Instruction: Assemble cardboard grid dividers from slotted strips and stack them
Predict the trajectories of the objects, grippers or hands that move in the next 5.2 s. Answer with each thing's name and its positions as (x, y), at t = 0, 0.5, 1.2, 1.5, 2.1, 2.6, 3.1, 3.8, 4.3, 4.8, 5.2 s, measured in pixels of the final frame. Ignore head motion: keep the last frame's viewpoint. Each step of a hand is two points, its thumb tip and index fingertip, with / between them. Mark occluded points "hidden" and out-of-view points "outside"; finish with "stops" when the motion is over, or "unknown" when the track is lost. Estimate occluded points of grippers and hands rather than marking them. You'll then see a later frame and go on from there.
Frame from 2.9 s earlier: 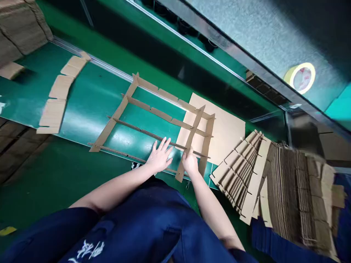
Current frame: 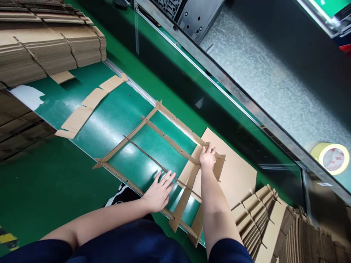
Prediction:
cardboard grid divider: (163, 161) (164, 155) (177, 165) (169, 158) (169, 158) (167, 154) (166, 155) stops
short slotted cardboard strip: (190, 184) (189, 179) (192, 175) (199, 157) stops
short slotted cardboard strip: (92, 102) (92, 102) (92, 102) (95, 98) (155, 136) (191, 172) (180, 161) (178, 162) (178, 163) (175, 162) (174, 163)
left hand: (171, 197)/(174, 184) (169, 196)/(174, 184) (148, 150)/(151, 143) (93, 111)/(86, 103) (141, 149)/(145, 144) (144, 199)/(150, 194) (144, 198)/(142, 199) (151, 191)/(158, 187) (164, 180)/(170, 171) stops
right hand: (206, 147)/(211, 143) (185, 177)/(192, 168) (183, 196)/(193, 186) (155, 174)/(162, 166) (122, 154)/(138, 147) (173, 193)/(179, 188) (164, 185)/(170, 179) (169, 179)/(175, 174) (177, 163)/(180, 161) (186, 149)/(183, 152) (184, 147)/(182, 154)

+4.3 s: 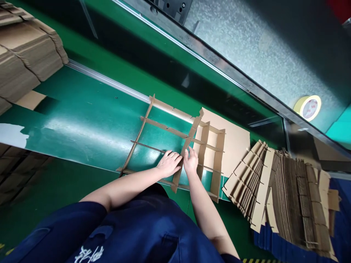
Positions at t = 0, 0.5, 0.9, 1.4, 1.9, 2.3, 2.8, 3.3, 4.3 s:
short slotted cardboard strip: (186, 148) (184, 148) (183, 149) (184, 150) (184, 151) (182, 153) (182, 154) (182, 155) (182, 157)
left hand: (181, 166)/(183, 158) (180, 166)/(183, 157) (180, 165)/(182, 157) (188, 153)/(186, 148) (187, 149)/(185, 139) (186, 141)/(184, 142) (187, 119)/(195, 111) (188, 118)/(194, 115) (195, 118)/(192, 118)
right hand: (187, 149)/(188, 146) (191, 135)/(188, 138) (188, 133)/(187, 139) (188, 133)/(188, 140) (189, 134)/(187, 137) (186, 134)/(186, 137) (193, 121)/(192, 124) (191, 122)/(190, 125) (181, 142)/(191, 136)

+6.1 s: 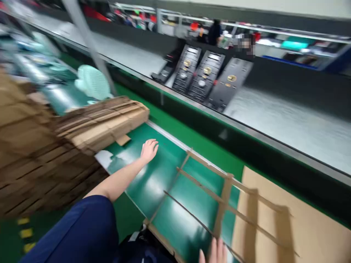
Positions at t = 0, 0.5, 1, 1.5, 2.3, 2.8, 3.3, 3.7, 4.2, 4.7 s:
cardboard grid divider: (217, 216) (217, 216) (217, 216) (217, 216) (208, 215) (209, 213) stops
short slotted cardboard strip: hidden hidden (130, 147) (158, 172) (204, 209) (199, 206) (197, 202) (195, 200) (194, 201) (194, 195)
left hand: (156, 145)/(157, 143) (109, 127)/(103, 124) (124, 151)/(121, 141) (139, 172)/(143, 160) (173, 204)/(177, 190) (172, 203)/(176, 192) stops

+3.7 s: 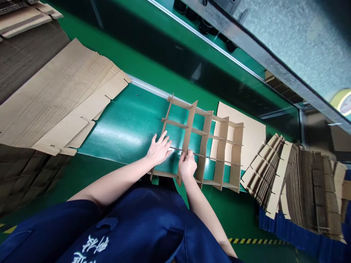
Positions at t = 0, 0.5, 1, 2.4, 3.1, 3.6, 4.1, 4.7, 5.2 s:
cardboard grid divider: (197, 145) (198, 144) (198, 145) (200, 150) (194, 148) (180, 148) outside hidden hidden
short slotted cardboard strip: (221, 152) (221, 152) (221, 152) (221, 152) (221, 152) (213, 150) outside hidden hidden
short slotted cardboard strip: (203, 148) (203, 148) (203, 148) (203, 148) (203, 148) (185, 149) outside hidden hidden
short slotted cardboard strip: (187, 141) (187, 142) (186, 138) (183, 149) (181, 146) (148, 148) hidden hidden hidden
left hand: (172, 150)/(172, 141) (172, 150)/(172, 141) (171, 150)/(172, 141) (171, 150)/(173, 141) (157, 146)/(160, 143) (107, 169)/(112, 162) unknown
right hand: (185, 153)/(187, 151) (186, 154)/(190, 144) (179, 152)/(187, 144) (180, 134)/(185, 123) (232, 164)/(230, 163) (233, 151)/(228, 149) (47, 108)/(64, 101) unknown

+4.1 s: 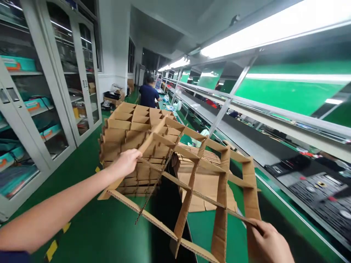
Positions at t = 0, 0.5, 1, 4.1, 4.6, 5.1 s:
cardboard grid divider: (189, 183) (152, 114) (146, 116) hidden hidden hidden
short slotted cardboard strip: (222, 205) (177, 119) (168, 118) hidden hidden hidden
short slotted cardboard strip: (190, 190) (158, 115) (152, 115) hidden hidden hidden
short slotted cardboard strip: (162, 174) (136, 111) (134, 112) hidden hidden hidden
left hand: (135, 159)/(141, 158) (111, 104)/(116, 104) (122, 105)/(118, 102) outside outside outside
right hand: (242, 212)/(238, 209) (189, 124)/(191, 125) (188, 118)/(188, 119) unknown

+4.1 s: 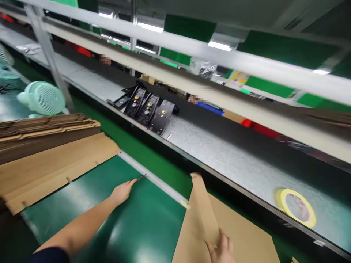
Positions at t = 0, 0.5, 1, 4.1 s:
short slotted cardboard strip: (131, 185) (130, 181) (127, 183) (123, 188)
long slotted cardboard strip: (207, 216) (174, 207) (174, 209) (182, 199)
left hand: (129, 186)/(137, 178) (131, 183)/(137, 177) (132, 183)/(141, 166) (117, 191)/(119, 186)
right hand: (210, 227)/(218, 225) (168, 206)/(172, 196) (173, 207)/(168, 200) outside

